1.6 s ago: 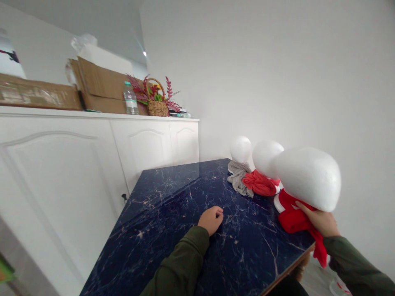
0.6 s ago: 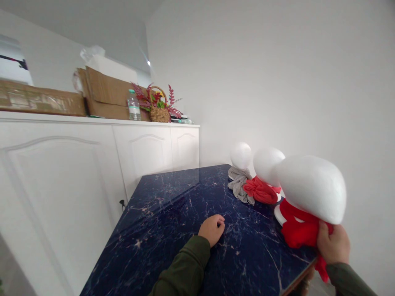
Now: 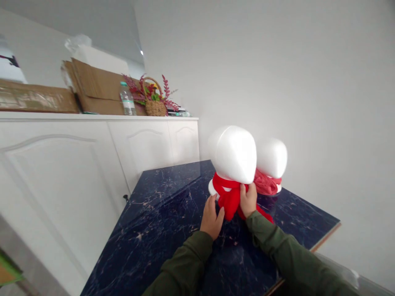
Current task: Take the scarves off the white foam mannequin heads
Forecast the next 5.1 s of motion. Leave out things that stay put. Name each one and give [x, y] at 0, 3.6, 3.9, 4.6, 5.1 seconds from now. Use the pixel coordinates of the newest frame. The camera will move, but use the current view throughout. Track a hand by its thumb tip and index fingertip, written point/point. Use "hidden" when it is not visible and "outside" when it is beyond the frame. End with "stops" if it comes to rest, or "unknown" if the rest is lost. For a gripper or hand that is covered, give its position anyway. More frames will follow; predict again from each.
white foam mannequin head: [233, 161] [209, 170] [209, 170] [196, 166] [181, 165]
bright red scarf: [231, 198] [183, 239] [182, 231] [193, 239] [193, 239]
left hand: [221, 208]/[216, 195] [165, 189]/[159, 176] [176, 194]/[176, 186] [206, 195]/[193, 181] [190, 184]/[186, 180]

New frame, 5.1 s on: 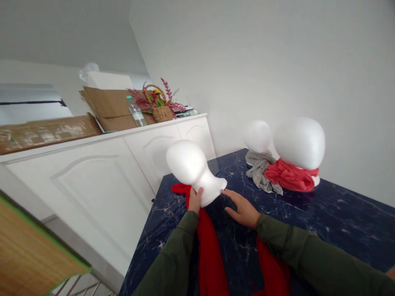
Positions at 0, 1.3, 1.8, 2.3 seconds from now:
white foam mannequin head: [191, 168] [150, 181] stops
left hand: [203, 187]/[200, 183] [165, 201]/[150, 201] [197, 215]/[186, 205] [217, 233]/[213, 218]
right hand: [228, 210]/[222, 192] [227, 220]/[224, 200] [259, 180]/[257, 178] [311, 171]/[316, 175]

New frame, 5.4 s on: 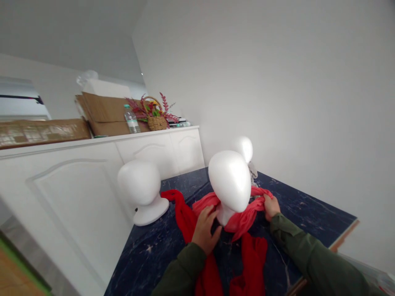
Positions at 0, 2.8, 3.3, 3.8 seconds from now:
white foam mannequin head: [230, 185] [232, 187] [243, 188] [224, 189]
coral pink scarf: [244, 219] [210, 212] stops
right hand: [264, 194]/[261, 193] [231, 208]/[239, 191] unknown

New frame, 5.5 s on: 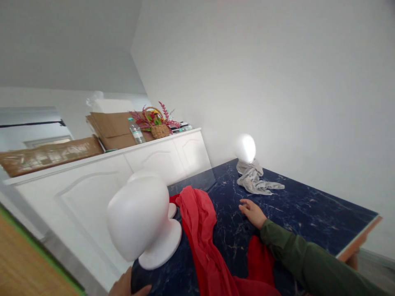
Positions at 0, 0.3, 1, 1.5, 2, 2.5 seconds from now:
white foam mannequin head: [245, 150] [245, 150] [245, 150] [245, 150] [240, 161] hidden
gray scarf: [252, 179] [252, 179] [250, 178] [264, 186] [279, 198] hidden
left hand: [145, 287]/[142, 267] [202, 275]/[199, 253] [230, 232]/[224, 220] stops
right hand: [240, 206]/[239, 202] [236, 212]/[235, 209] [254, 193]/[253, 186] [284, 205]/[282, 203] [309, 216]/[309, 214] unknown

